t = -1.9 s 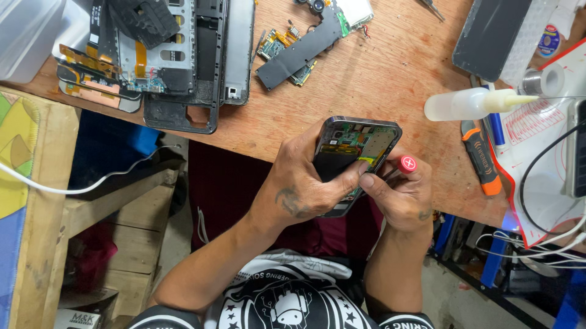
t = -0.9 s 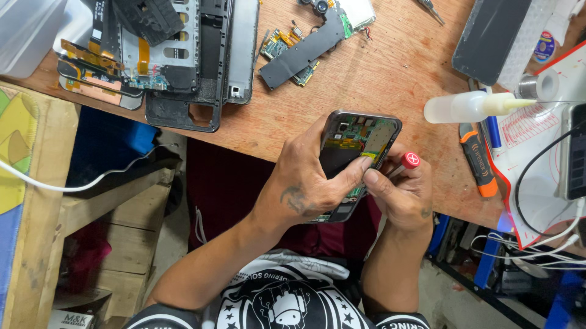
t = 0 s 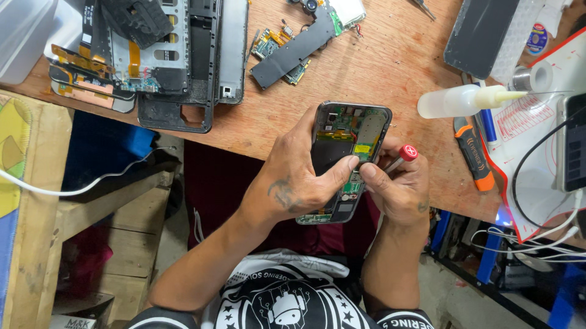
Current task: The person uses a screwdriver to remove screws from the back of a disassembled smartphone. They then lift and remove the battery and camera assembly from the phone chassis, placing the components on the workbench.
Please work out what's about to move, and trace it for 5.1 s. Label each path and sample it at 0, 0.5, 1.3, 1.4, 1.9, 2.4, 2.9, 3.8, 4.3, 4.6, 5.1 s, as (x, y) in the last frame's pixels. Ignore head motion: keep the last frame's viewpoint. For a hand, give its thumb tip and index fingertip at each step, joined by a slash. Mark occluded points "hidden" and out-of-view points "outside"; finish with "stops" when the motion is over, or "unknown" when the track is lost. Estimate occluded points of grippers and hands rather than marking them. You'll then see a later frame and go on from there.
red-capped precision screwdriver: (395, 164) (390, 168) (398, 157) (399, 158) (401, 166) (402, 170) (399, 165) (385, 91) (407, 118) stops
left hand: (352, 162)/(346, 119) (350, 159)/(343, 115) (338, 158)/(345, 116) (338, 158)/(343, 114) (340, 162)/(348, 117) (340, 160)/(346, 118) (342, 152)/(344, 109) (343, 147)/(344, 112) (346, 150)/(350, 117) (344, 151)/(352, 121) (353, 154)/(352, 116)
right hand: (367, 168)/(365, 139) (366, 179)/(367, 144) (379, 154)/(377, 128) (379, 154)/(382, 124) (375, 156)/(387, 134) (375, 156)/(381, 142) (374, 158)/(381, 143) (376, 84)/(386, 57) (379, 111)/(387, 82) (371, 119)/(379, 89) (350, 47)/(358, 7)

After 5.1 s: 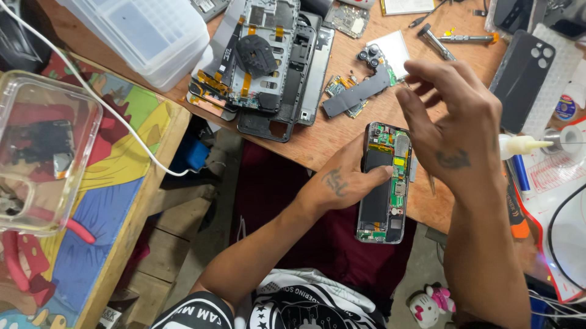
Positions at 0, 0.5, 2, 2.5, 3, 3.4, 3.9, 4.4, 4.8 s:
opened smartphone with exposed battery and circuit board: (384, 183) (388, 185) (408, 175) (410, 166) (405, 163) (400, 163) (398, 158) (389, 163) (391, 174)
red-handled cutting pliers: (41, 231) (41, 231) hidden hidden hidden (359, 156) (433, 196) (474, 209) (462, 193)
right hand: (402, 87)/(410, 64) (548, 44)/(540, 15) (371, 203)/(442, 155) (374, 199)/(441, 147) (366, 201)/(438, 140) (366, 192)/(422, 154) (432, 218)/(432, 197) (482, 214)/(482, 206) (472, 194)/(483, 185)

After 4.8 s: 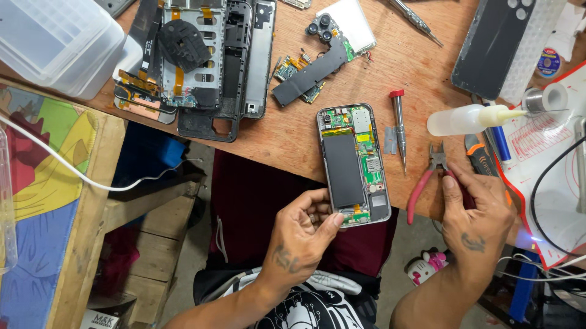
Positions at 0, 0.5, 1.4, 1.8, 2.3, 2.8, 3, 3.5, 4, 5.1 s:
opened smartphone with exposed battery and circuit board: (354, 164) (368, 179) (358, 178) (352, 180) (351, 182) (349, 181) (349, 181) (352, 192) (355, 192) (351, 179)
left hand: (343, 216)/(344, 197) (343, 229)/(343, 207) (343, 168)/(338, 169) (343, 165)/(343, 163) (345, 164)/(350, 159) (347, 162)/(350, 154) (343, 162)/(349, 155) (348, 175)/(354, 166) (352, 178)/(352, 173) (343, 161)/(348, 149)
right hand: (447, 176)/(458, 164) (362, 200)/(374, 169) (347, 200)/(358, 172) (344, 201)/(356, 173) (344, 203)/(354, 175) (342, 202)/(354, 172) (343, 202)/(353, 170) (360, 178)/(369, 163) (366, 169)/(375, 163) (360, 155)/(368, 149)

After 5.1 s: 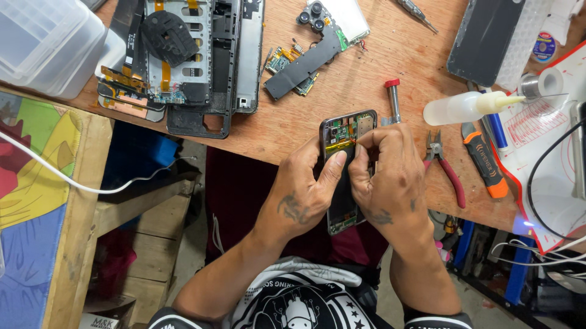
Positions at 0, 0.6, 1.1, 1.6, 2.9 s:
opened smartphone with exposed battery and circuit board: (350, 172) (349, 137) (351, 139) stops
left hand: (342, 153)/(346, 141) (340, 109)/(337, 84) (343, 114)/(330, 77) (344, 115)/(330, 78) (342, 114)/(328, 74)
right hand: (359, 146)/(368, 140) (361, 122)/(392, 87) (361, 126)/(390, 93) stops

